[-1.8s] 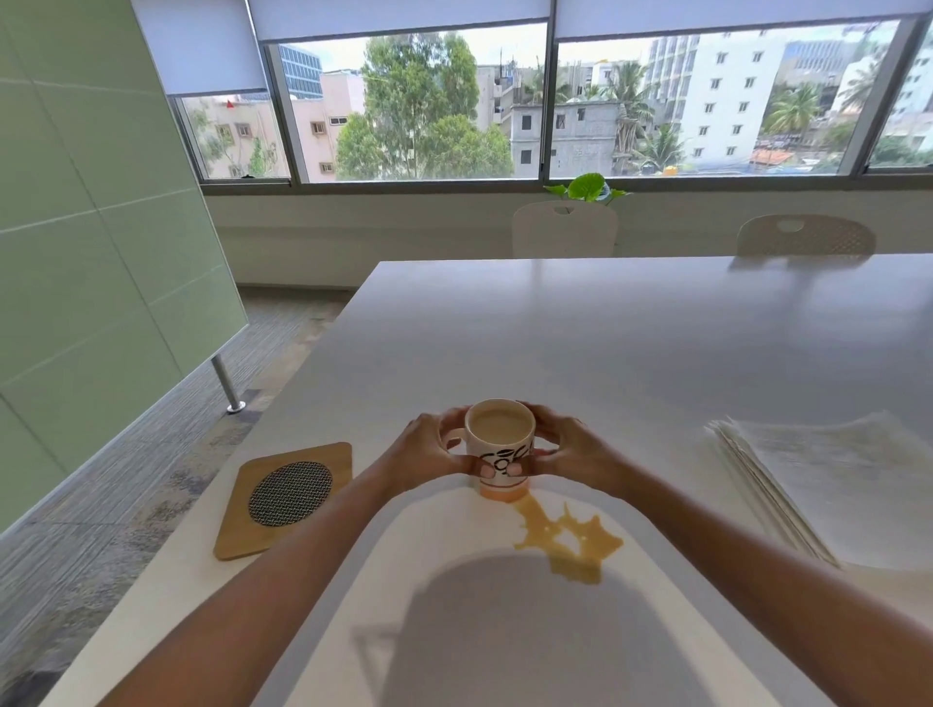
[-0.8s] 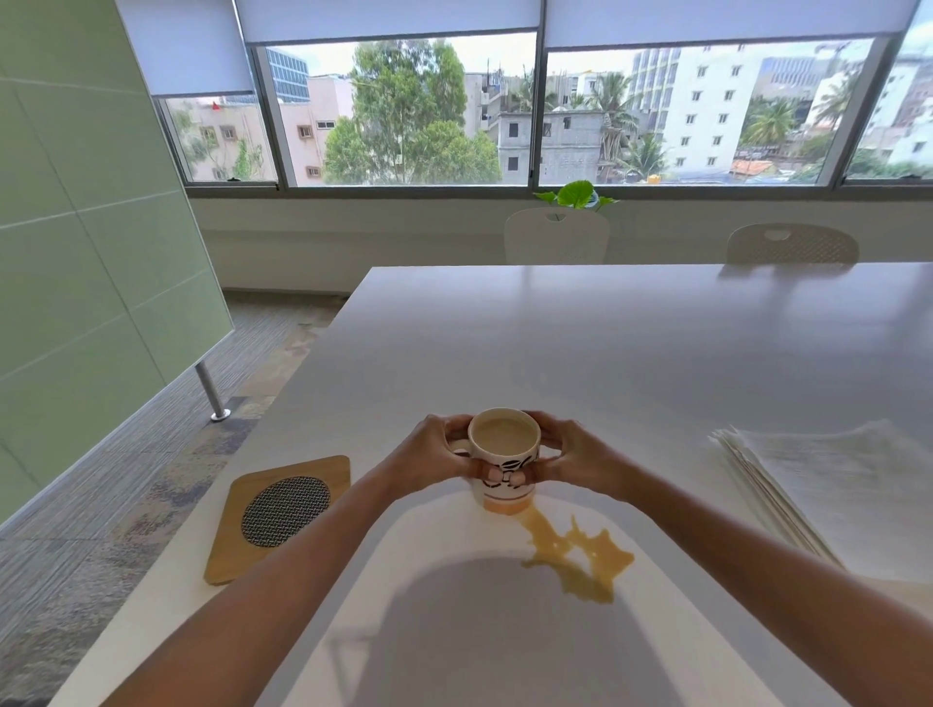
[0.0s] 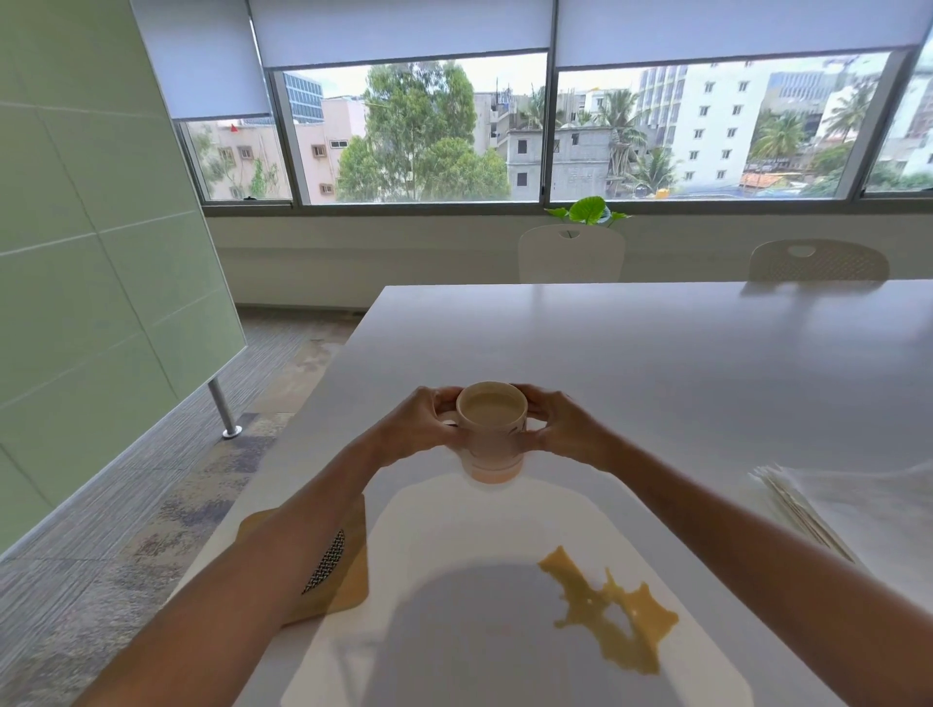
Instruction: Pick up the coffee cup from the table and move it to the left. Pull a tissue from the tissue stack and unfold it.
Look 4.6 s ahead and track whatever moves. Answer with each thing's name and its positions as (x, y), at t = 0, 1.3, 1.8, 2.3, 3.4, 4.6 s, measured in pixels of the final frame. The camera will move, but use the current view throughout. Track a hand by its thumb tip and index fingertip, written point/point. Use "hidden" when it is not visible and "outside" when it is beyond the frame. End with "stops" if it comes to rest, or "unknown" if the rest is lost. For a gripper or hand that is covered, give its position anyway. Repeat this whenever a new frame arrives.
white and orange coffee mug: (491, 430) (460, 425) stops
white paper tissue: (879, 525) (879, 525) (879, 525) (879, 525) outside outside
left hand: (478, 447)/(490, 403) (446, 439)/(457, 403) (454, 429)/(449, 390) (520, 372)/(514, 339) (745, 491)/(778, 481) (751, 493)/(789, 497)
right hand: (504, 453)/(496, 396) (468, 442)/(463, 397) (467, 450)/(471, 401) (577, 423)/(583, 403) (801, 495)/(815, 486) (798, 500)/(820, 516)

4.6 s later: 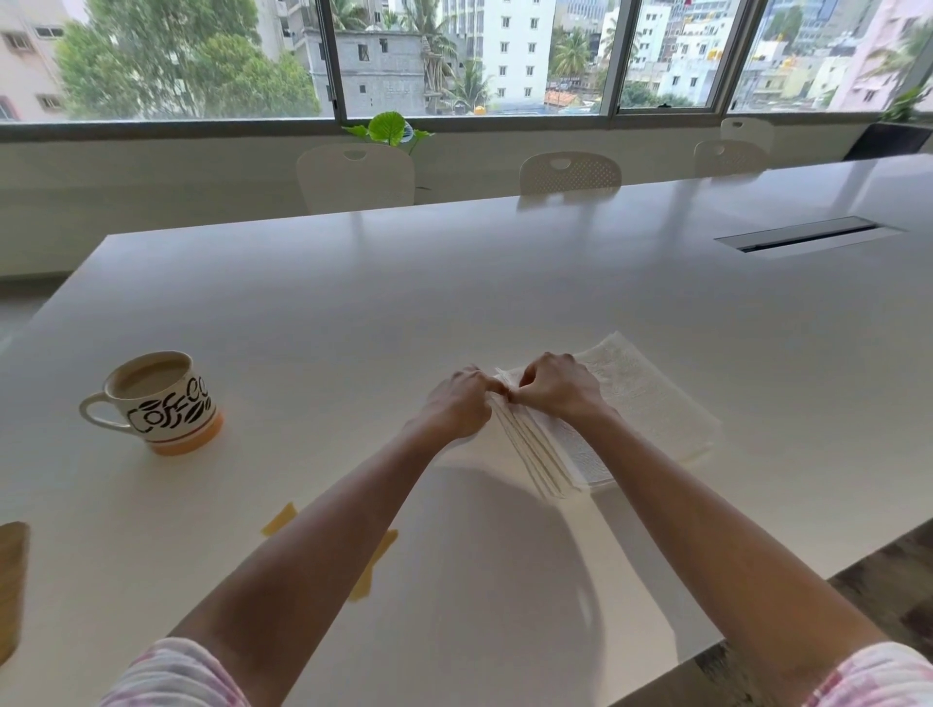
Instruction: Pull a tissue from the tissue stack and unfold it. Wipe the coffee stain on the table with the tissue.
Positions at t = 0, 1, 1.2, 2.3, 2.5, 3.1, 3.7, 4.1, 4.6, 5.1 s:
white paper tissue: (620, 408) (593, 398) (545, 415) (294, 524) (282, 542) (300, 534) (277, 546) (257, 540) (255, 552) (257, 553)
left hand: (475, 397)/(508, 392) (492, 351)/(499, 349) (442, 335)/(448, 337) (242, 631)/(248, 632) (259, 635)/(251, 622) (293, 528)/(301, 467) (280, 642)/(279, 482) (267, 636)/(253, 480) (262, 639)/(241, 487) (170, 531)/(127, 489)
right hand: (507, 394)/(526, 403) (496, 363)/(508, 366) (502, 373)/(491, 364) (365, 584)/(360, 586) (307, 616)/(337, 562) (303, 544)/(308, 473) (252, 603)/(289, 483) (233, 601)/(262, 485) (229, 616)/(258, 499) (222, 611)/(252, 502)

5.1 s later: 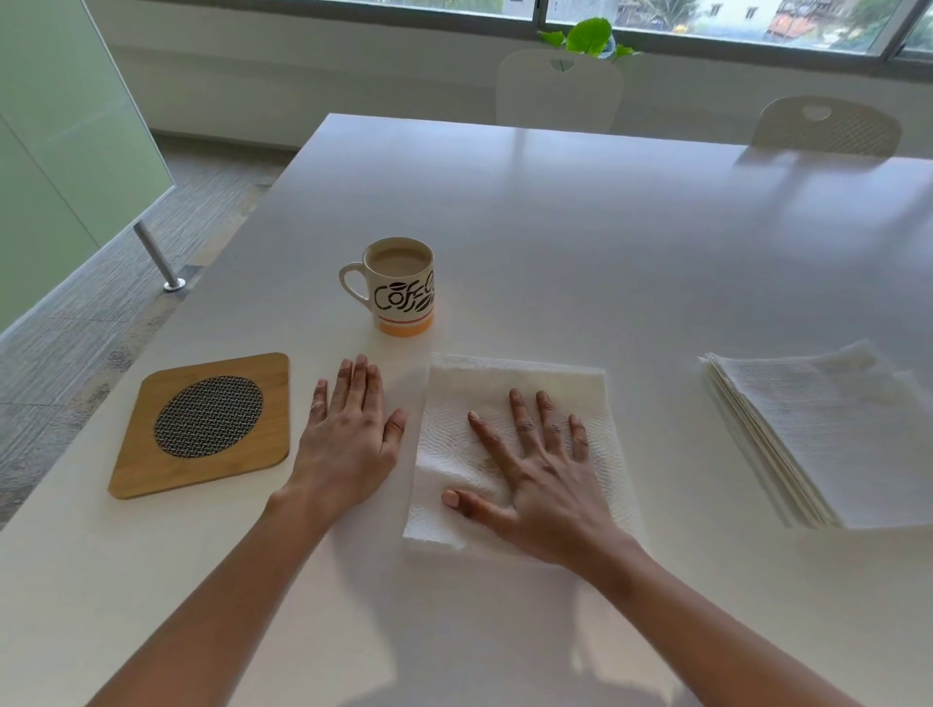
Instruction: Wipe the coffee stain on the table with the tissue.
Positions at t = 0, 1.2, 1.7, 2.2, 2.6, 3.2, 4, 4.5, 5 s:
white paper tissue: (510, 459) (516, 442) (536, 457) (535, 472) (501, 454) (539, 462) (469, 468) (491, 457) (553, 490)
left hand: (400, 405)/(368, 356) (399, 407)/(362, 361) (398, 405)/(362, 360) (404, 408)/(361, 360) (400, 407)/(355, 359) (401, 409)/(355, 362) stops
right hand: (453, 493)/(476, 405) (500, 472)/(474, 476) (483, 468)/(479, 434) (503, 476)/(479, 433) (462, 462)/(462, 410) (496, 462)/(484, 423) (422, 457)/(447, 405) (488, 469)/(456, 461) (504, 504)/(508, 482)

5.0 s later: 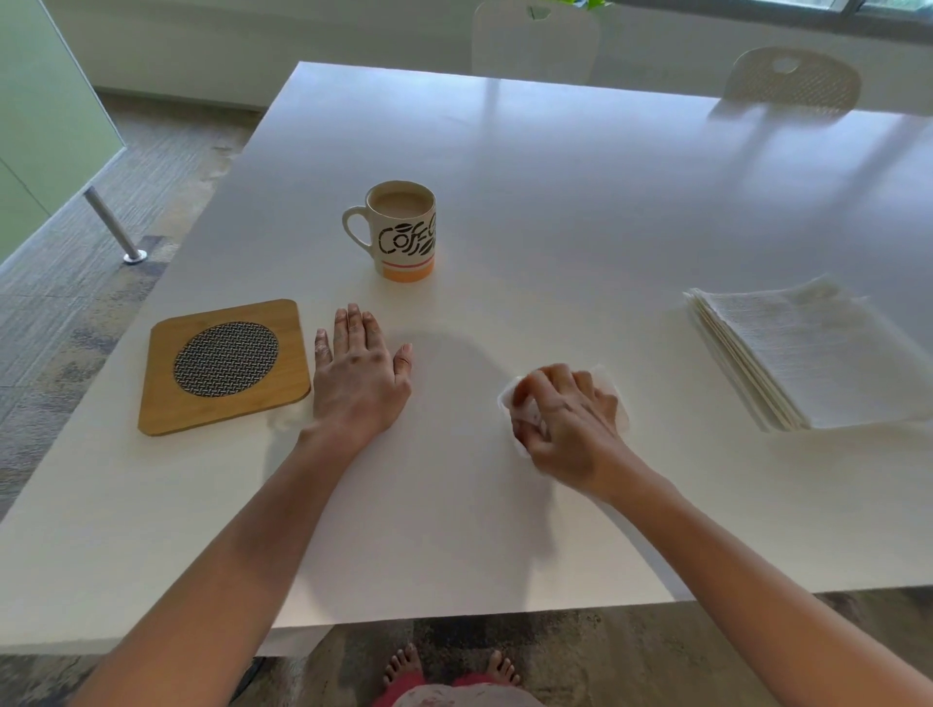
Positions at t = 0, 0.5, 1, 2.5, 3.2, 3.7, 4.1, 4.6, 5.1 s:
white paper tissue: (561, 408) (533, 416) (500, 334) (537, 293) (558, 381) (464, 367) (456, 322) (459, 335) (483, 281)
left hand: (400, 343)/(359, 307) (400, 344)/(358, 307) (401, 344)/(359, 305) (401, 344)/(359, 306) (403, 343)/(359, 305) (401, 339)/(360, 301) (390, 300)/(349, 260) (378, 249)/(328, 198) (388, 253)/(357, 200)
right hand: (518, 423)/(519, 405) (523, 456)/(480, 418) (507, 359)/(467, 342) (558, 301)/(542, 288) (535, 409)/(528, 365) (461, 394)/(432, 361) (444, 353)/(424, 319) (484, 335)/(453, 328) (490, 286)/(466, 286)

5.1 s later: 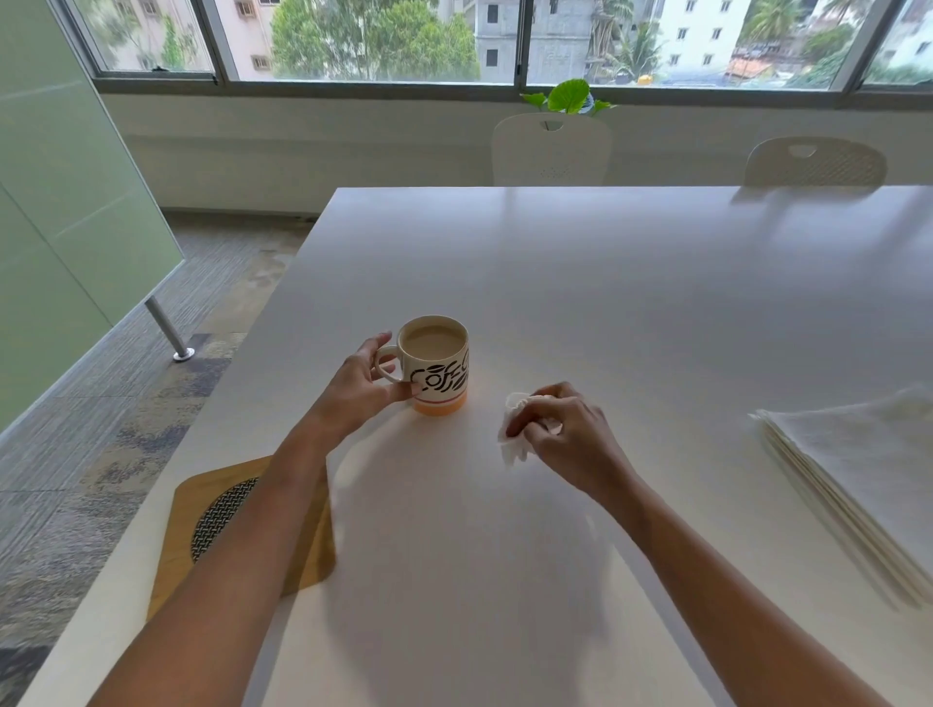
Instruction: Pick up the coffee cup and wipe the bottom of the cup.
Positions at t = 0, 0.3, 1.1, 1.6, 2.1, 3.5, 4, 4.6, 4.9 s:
white and orange coffee mug: (434, 364) (435, 364) (434, 362) (432, 362) (418, 327) (449, 315) (443, 315) stops
white paper tissue: (523, 424) (521, 407) (511, 386) (510, 381) (508, 370) (485, 376) (474, 382) (448, 391) (471, 388)
left hand: (421, 391)/(388, 335) (420, 391)/(401, 349) (422, 385)/(424, 363) (422, 385)/(420, 370) (404, 347)/(400, 332) (431, 329)/(421, 328) (426, 328)/(420, 325) stops
right hand: (531, 428)/(505, 431) (509, 411)/(508, 378) (510, 388)/(502, 373) (515, 385)/(504, 369) (522, 376)/(507, 361) (476, 370)/(474, 344) (471, 385)/(471, 359) (444, 390)/(438, 364) (461, 378)/(455, 352)

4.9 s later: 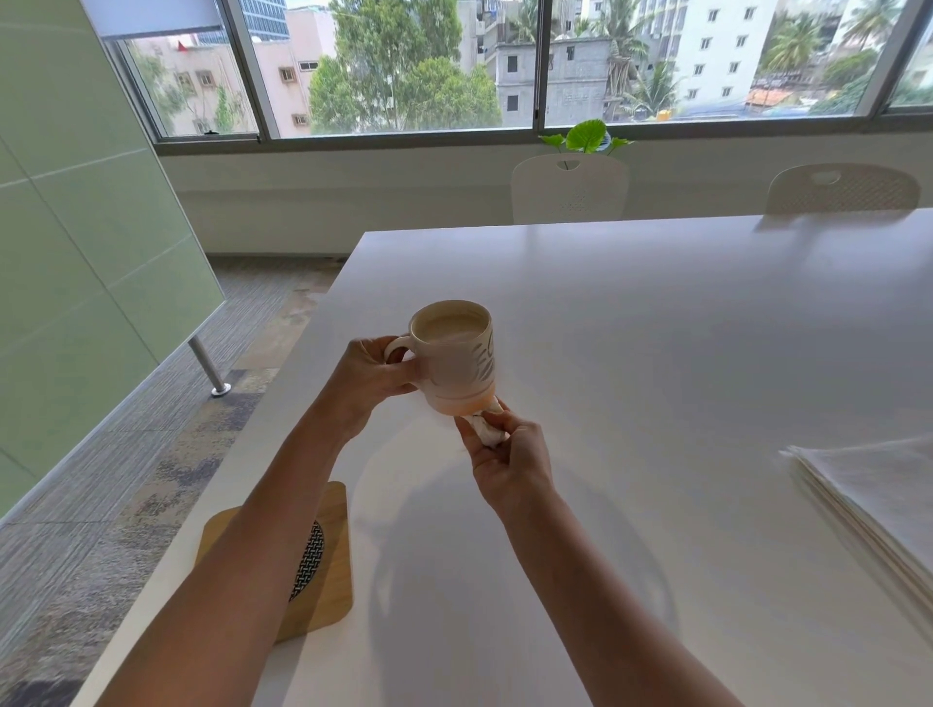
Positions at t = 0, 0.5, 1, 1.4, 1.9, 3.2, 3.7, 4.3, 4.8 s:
white and orange coffee mug: (453, 357) (430, 354) (412, 355) (409, 357) (427, 371) (450, 428) (454, 435) (451, 432) (434, 435)
white paper tissue: (487, 426) (529, 376) (481, 397) (478, 413) (448, 462) (640, 472) (665, 428) (616, 421) (558, 410)
left hand: (439, 368)/(437, 361) (428, 370)/(413, 362) (408, 373)/(396, 368) (403, 377)/(391, 373) (425, 384)/(416, 374) (446, 428)/(442, 407) (451, 437)/(445, 417) (445, 440)/(440, 432) (399, 421)/(368, 388)
right hand: (476, 415)/(470, 390) (527, 388)/(520, 362) (503, 425)/(477, 403) (491, 452)/(470, 415) (488, 482)/(445, 477) (654, 472)/(641, 459) (685, 467)/(655, 413) (638, 463)/(606, 405) (583, 449)/(543, 391)

